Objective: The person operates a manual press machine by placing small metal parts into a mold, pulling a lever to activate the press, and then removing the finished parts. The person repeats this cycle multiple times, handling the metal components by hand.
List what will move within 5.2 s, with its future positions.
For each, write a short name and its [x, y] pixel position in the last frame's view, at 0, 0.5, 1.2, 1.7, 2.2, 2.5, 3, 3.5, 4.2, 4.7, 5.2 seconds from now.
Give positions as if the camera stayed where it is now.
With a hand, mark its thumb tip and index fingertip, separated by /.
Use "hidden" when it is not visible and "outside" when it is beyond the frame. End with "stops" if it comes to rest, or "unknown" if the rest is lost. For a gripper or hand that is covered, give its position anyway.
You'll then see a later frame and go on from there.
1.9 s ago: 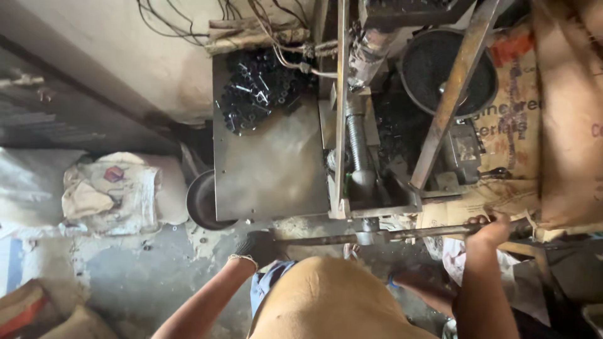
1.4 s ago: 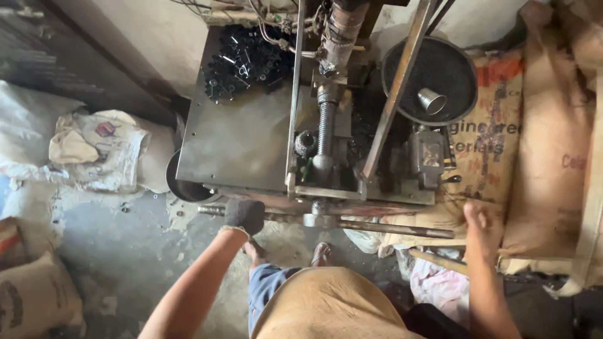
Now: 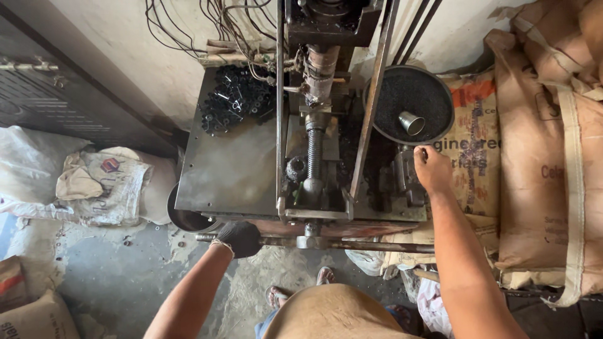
long steel clamp screw handle: [312, 242] [314, 244] [316, 245] [317, 245] [318, 244] [320, 240] [324, 252] [326, 230] [330, 229] [336, 241] [336, 247]
black-knobbed press control lever: [423, 155] [423, 155] [425, 152] [424, 152] [422, 154] [426, 156] [429, 149] [435, 180] [440, 199] [435, 189] [430, 178]
left hand: [258, 244]/[252, 244] [259, 242]/[250, 244] [263, 242]/[252, 243] [262, 240]/[253, 242] [262, 241]/[252, 243] [264, 242]/[254, 242] [264, 242]/[257, 243] [264, 233]/[258, 231] [259, 235]/[251, 230] [242, 231]/[235, 230] [241, 235]/[234, 232]
right hand: [416, 149]/[418, 148] [417, 148]/[419, 146] [419, 147]/[422, 145] [420, 147]/[422, 144] [421, 150]/[423, 145] [426, 148]/[425, 145] [438, 143]/[435, 137] [433, 170]/[441, 167] [450, 191]/[451, 193] [422, 141]/[421, 137] [355, 87]/[355, 84]

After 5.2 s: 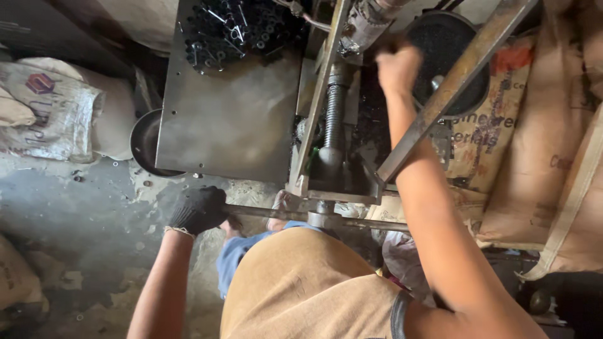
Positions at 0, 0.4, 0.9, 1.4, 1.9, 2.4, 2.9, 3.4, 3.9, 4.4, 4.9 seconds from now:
long steel clamp screw handle: [324, 219] [332, 214] [339, 215] [342, 223] [341, 229] [333, 224] [309, 219] stops
metal mold half with guide pins: [346, 59] [346, 59] [346, 59] [346, 59] [346, 59] [346, 59] [346, 59] [328, 64] [295, 82] [214, 131] [240, 117]
metal mold half with round cavities: hidden hidden hidden hidden hidden hidden hidden hidden [296, 76] [232, 137] [250, 132]
thin metal pry tool: hidden hidden hidden hidden hidden hidden hidden [366, 90] [356, 121] [343, 163] [342, 158]
left hand: [227, 212]/[218, 207] [231, 206]/[222, 203] [233, 207]/[227, 205] [247, 206]/[247, 200] [216, 177]/[222, 167] [212, 179]/[219, 171] [254, 143]/[258, 131] [326, 60]/[310, 40] [286, 89]/[269, 63] [219, 151]/[202, 106] [239, 131]/[239, 93]
right hand: [385, 47]/[386, 41] [500, 49]/[495, 49] [478, 211]/[462, 213] [473, 238]/[468, 235] [240, 207]/[244, 206] [474, 228]/[464, 229] [469, 199]/[460, 197] [364, 79]/[359, 84] [356, 127]/[360, 121] [323, 159]/[328, 153] [326, 159]/[330, 157]

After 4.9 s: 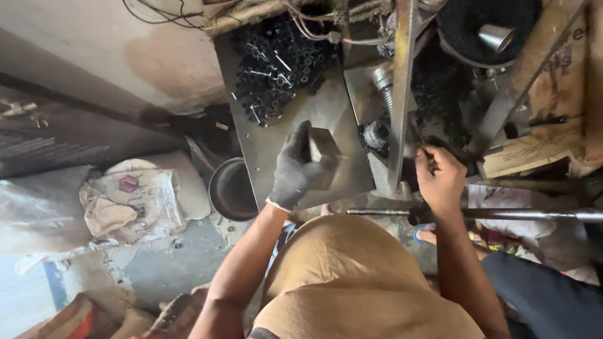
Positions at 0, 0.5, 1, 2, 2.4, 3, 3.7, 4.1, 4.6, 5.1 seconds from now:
metal mold half with guide pins: [320, 146] [335, 153] [286, 175] [285, 174] [287, 174] [282, 164] [294, 162] [294, 162] [298, 146] [343, 69]
metal mold half with round cavities: [328, 153] [339, 161] [316, 150] [316, 150] [314, 155] [298, 166] [301, 167] [301, 167] [306, 153] [353, 74]
black molded plastic ring cluster: hidden hidden [317, 151] [311, 77] [329, 82] [329, 82] [330, 78] [316, 50] hidden hidden
left hand: [335, 161]/[310, 126] [340, 170]/[335, 122] [302, 190]/[270, 152] [300, 197]/[264, 156] [300, 194]/[267, 157] [292, 189]/[280, 144] [277, 191]/[257, 167] [270, 202]/[250, 178] [310, 160]/[292, 139] [351, 87]/[329, 72]
right hand: [419, 151]/[422, 147] [422, 147]/[426, 144] [339, 154]/[342, 145] [318, 88]/[322, 80] [341, 155]/[305, 132] [305, 179]/[297, 144] [338, 87]/[345, 81] [313, 53]/[328, 37] [396, 160]/[400, 148] [415, 141]/[421, 133]

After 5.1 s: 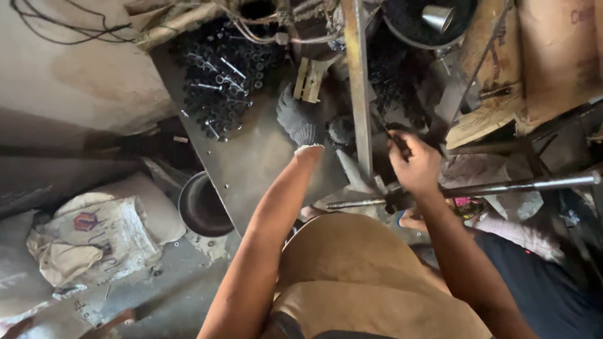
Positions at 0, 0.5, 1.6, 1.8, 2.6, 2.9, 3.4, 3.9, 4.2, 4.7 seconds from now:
long steel clamp screw handle: [398, 200] [398, 200] [402, 199] [410, 201] [374, 195] [374, 197] [388, 191] [395, 197] [381, 197] [386, 187]
metal mold half with guide pins: [304, 78] hidden [314, 42] [315, 44] [316, 52] stops
metal mold half with round cavities: [316, 82] hidden [318, 52] hidden hidden hidden hidden hidden hidden hidden
left hand: [315, 94]/[291, 82] [306, 63]/[296, 51] [314, 61]/[306, 68] [316, 59]/[306, 68] [267, 180]/[267, 167] [264, 209]/[262, 195] [326, 222]/[324, 199] [334, 232]/[324, 228] [297, 240]/[286, 236] [316, 231]/[304, 230]
right hand: [390, 141]/[394, 131] [385, 139]/[390, 132] [540, 194]/[559, 186] [503, 212]/[475, 202] [432, 168]/[435, 160] [338, 231]/[326, 222] [536, 137]/[541, 139] [533, 134]/[536, 131] [492, 130]/[487, 129] [488, 117]/[477, 119]

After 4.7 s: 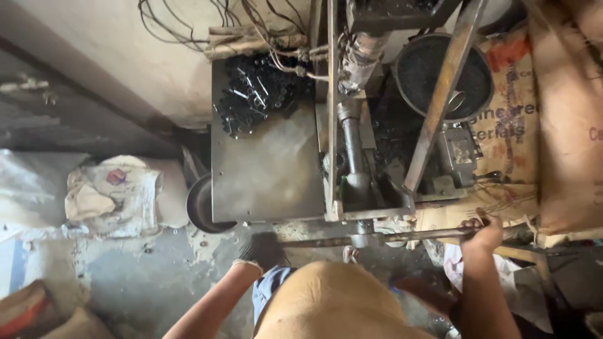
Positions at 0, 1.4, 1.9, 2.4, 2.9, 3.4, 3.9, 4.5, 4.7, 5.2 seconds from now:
long steel clamp screw handle: [367, 239] [351, 241] [355, 243] [357, 243] [356, 244] [357, 243] [357, 244] [359, 241] stops
black-knobbed press control lever: [490, 175] [451, 142] [457, 143] [460, 141] [464, 143] [465, 143] [467, 147] [474, 142] [478, 145] [476, 176]
left hand: [285, 250]/[276, 246] [300, 253]/[291, 253] [306, 252]/[294, 254] [306, 253]/[295, 256] [305, 251]/[294, 254] [309, 250]/[297, 252] [309, 253]/[296, 253] [306, 248]/[296, 250] [309, 245]/[300, 247] [307, 249]/[300, 247]
right hand: [489, 211]/[478, 209] [446, 139]/[447, 137] [450, 140]/[451, 135] [452, 138]/[453, 132] [454, 138]/[456, 132] [456, 137]/[456, 132] [459, 140]/[460, 134] [478, 132]/[467, 128] [487, 129]/[480, 122] [467, 170]/[468, 166]

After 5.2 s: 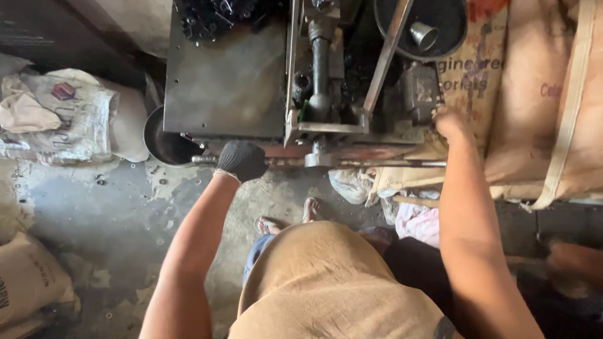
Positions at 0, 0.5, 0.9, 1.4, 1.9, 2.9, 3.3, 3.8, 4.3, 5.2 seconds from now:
long steel clamp screw handle: [320, 160] [326, 160] [326, 168] [323, 182] [338, 175] [342, 173] [350, 182] [343, 174] [323, 155] [323, 155]
metal mold half with guide pins: [323, 13] [323, 13] [323, 13] [323, 13] [323, 13] [323, 13] [323, 13] [323, 13] [323, 13] [286, 23]
black-knobbed press control lever: [441, 116] [445, 121] [447, 111] [449, 106] [449, 106] [449, 106] [449, 106] [449, 106] hidden hidden
left hand: [264, 163]/[257, 163] [261, 162]/[249, 158] [236, 155]/[228, 154] [231, 157]/[224, 154] [239, 157]/[234, 154] [262, 164]/[264, 154] [223, 117]/[228, 111] [221, 121]/[226, 114] [261, 78]/[264, 70] [281, 30]/[262, 7]
right hand: [434, 113]/[435, 112] [449, 119]/[450, 113] [448, 105]/[450, 105] [345, 2]/outside outside [457, 127]/[447, 129] [247, 157]/[248, 155] [483, 134]/[471, 141] [357, 15]/[366, 14] [358, 10]/[358, 6]

